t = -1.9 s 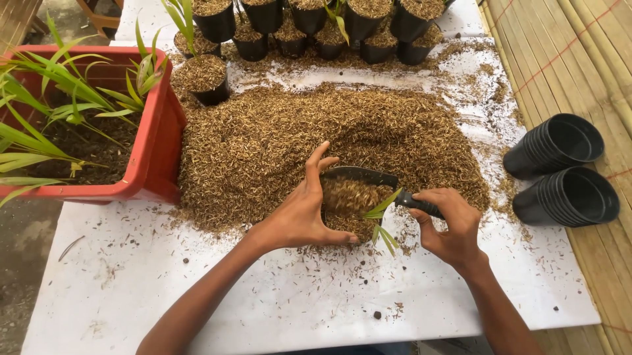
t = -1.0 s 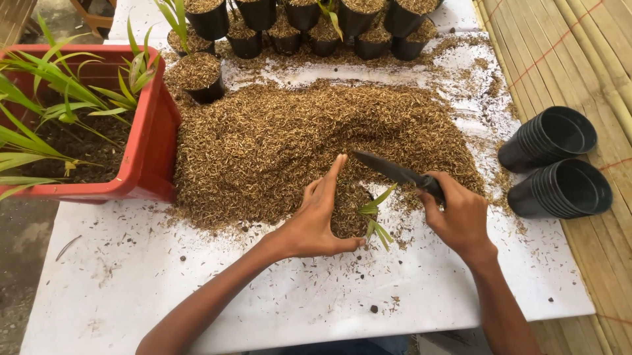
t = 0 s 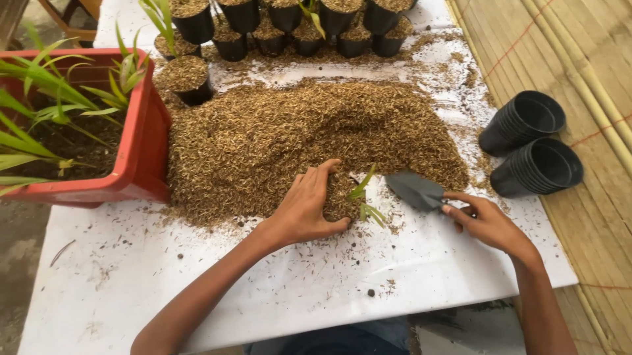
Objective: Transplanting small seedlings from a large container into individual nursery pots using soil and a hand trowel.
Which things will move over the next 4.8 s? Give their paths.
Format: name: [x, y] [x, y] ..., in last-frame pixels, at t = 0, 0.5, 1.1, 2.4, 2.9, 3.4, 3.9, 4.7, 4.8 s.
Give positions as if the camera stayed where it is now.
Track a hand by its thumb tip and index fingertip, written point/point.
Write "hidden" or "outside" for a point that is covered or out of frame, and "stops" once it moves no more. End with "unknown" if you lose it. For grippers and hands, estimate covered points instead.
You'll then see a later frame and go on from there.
dark hand trowel: [430, 197] [380, 173] [387, 166] [371, 156] [364, 168] [371, 167] [370, 165] [364, 178] [368, 178]
left hand: [349, 224]/[340, 162] [340, 232]/[353, 174] [352, 224]/[350, 190] [347, 221]/[340, 192] [348, 219]/[323, 181] [353, 222]/[329, 163] [356, 226]/[322, 161] [343, 227]/[329, 150] [339, 228]/[334, 154]
right hand: [445, 210]/[438, 196] [391, 183]/[387, 171] [398, 181]/[394, 168] [381, 196]/[384, 176] [376, 200]/[379, 181] [385, 197]/[387, 178] [385, 196]/[382, 181] [380, 203]/[377, 184] [381, 205]/[379, 184]

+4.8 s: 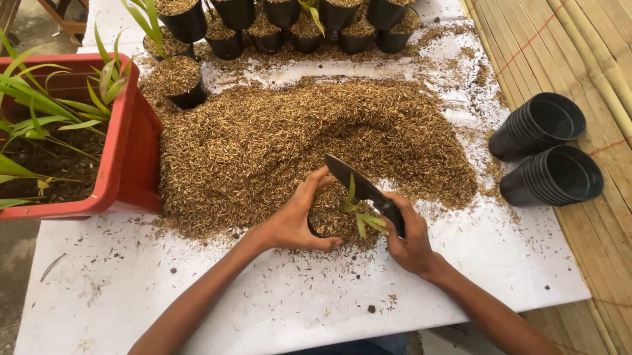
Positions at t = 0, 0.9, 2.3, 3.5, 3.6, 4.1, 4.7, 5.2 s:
dark hand trowel: [368, 191] [360, 193] [374, 196] [367, 197] [375, 194] [366, 198] [359, 203] [359, 204]
small black pot with seedling: [337, 212] [333, 217] [339, 213] [340, 213] [339, 213] [331, 206] stops
left hand: [336, 251]/[331, 169] [333, 250]/[341, 184] [339, 253]/[340, 173] [343, 248]/[337, 176] [343, 248]/[339, 176] [346, 220]/[336, 176] [337, 216]/[336, 177] [336, 215]/[336, 181]
right hand: [382, 220]/[380, 198] [381, 220]/[381, 203] [371, 225]/[377, 230] [373, 223]/[379, 230] [373, 221]/[379, 228] [371, 224]/[378, 231] [370, 229]/[375, 237] [366, 230]/[373, 237]

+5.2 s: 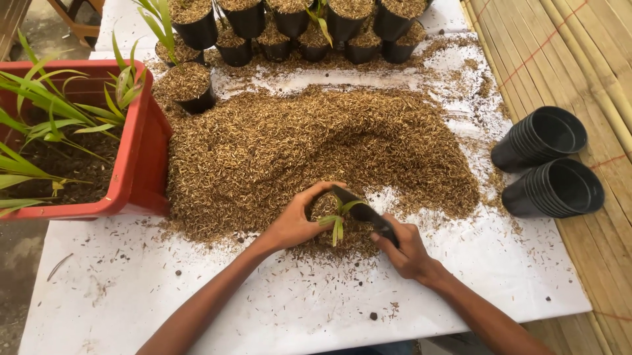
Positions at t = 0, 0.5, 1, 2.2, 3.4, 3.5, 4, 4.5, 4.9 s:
dark hand trowel: [363, 211] [365, 208] [367, 203] [369, 204] [365, 202] [368, 203] [366, 200] [364, 197] [370, 198]
small black pot with seedling: [332, 212] [341, 220] [336, 219] [341, 218] stops
left hand: [342, 222]/[341, 189] [350, 257]/[347, 188] [342, 253]/[340, 184] [346, 254]/[336, 172] [345, 254]/[342, 191] [341, 251]/[336, 184] [348, 248]/[339, 186] [354, 249]/[339, 187] [348, 252]/[339, 182]
right hand: [369, 237]/[377, 244] [370, 234]/[376, 242] [371, 230]/[378, 237] [374, 230]/[379, 235] [371, 228]/[375, 233] [377, 228]/[379, 234] stops

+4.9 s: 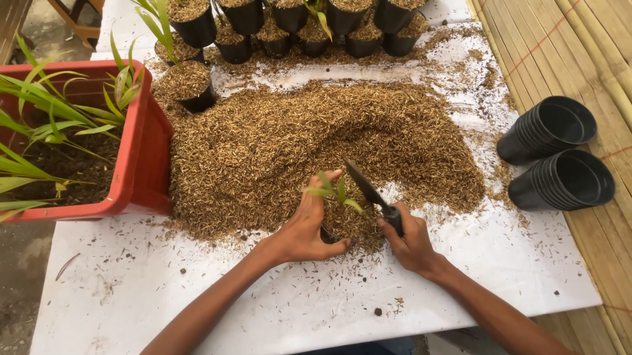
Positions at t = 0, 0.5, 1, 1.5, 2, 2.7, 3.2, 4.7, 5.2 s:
dark hand trowel: [372, 194] [368, 199] [370, 195] [374, 191] [385, 189] [368, 195] [372, 195] [374, 198] [367, 197]
left hand: [350, 249]/[340, 179] [360, 244]/[337, 185] [349, 248]/[333, 168] [340, 249]/[331, 163] [338, 244]/[334, 163] [318, 228]/[331, 174] [314, 208]/[323, 169] [318, 195]/[330, 193] [340, 249]/[331, 178]

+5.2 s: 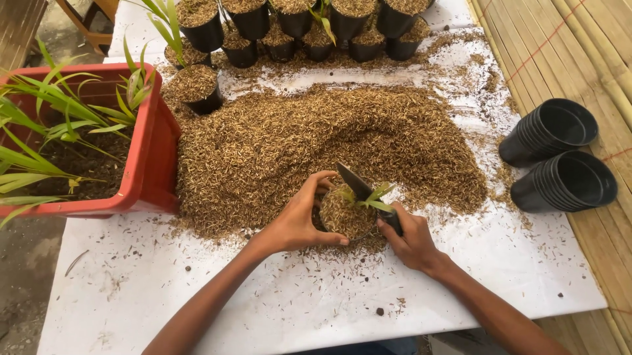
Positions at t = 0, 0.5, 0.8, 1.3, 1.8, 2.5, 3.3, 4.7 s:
dark hand trowel: [369, 196] [370, 198] [370, 195] [380, 207] [388, 204] [389, 187] [387, 194] [393, 194]
left hand: [342, 245]/[334, 176] [337, 237]/[341, 173] [331, 232]/[341, 176] [335, 237]/[338, 174] [338, 240]/[340, 177] [331, 242]/[329, 185] [334, 246]/[335, 175] [352, 242]/[344, 183]
right hand: [377, 222]/[381, 227] [376, 221]/[382, 225] [377, 221]/[375, 219] [397, 223]/[409, 249] [405, 220]/[419, 246] [436, 191]/[415, 183] [436, 189]/[414, 186] [439, 183]/[424, 187]

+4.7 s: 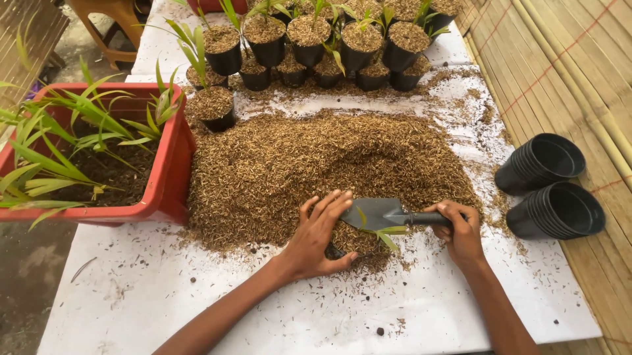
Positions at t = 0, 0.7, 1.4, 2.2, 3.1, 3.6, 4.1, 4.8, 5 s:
left hand: [358, 259]/[353, 202] [354, 262]/[357, 217] [354, 260]/[359, 216] [356, 263]/[346, 206] [353, 262]/[341, 207] stops
right hand: [441, 206]/[426, 209] [437, 211]/[417, 201] [424, 216]/[405, 206] stops

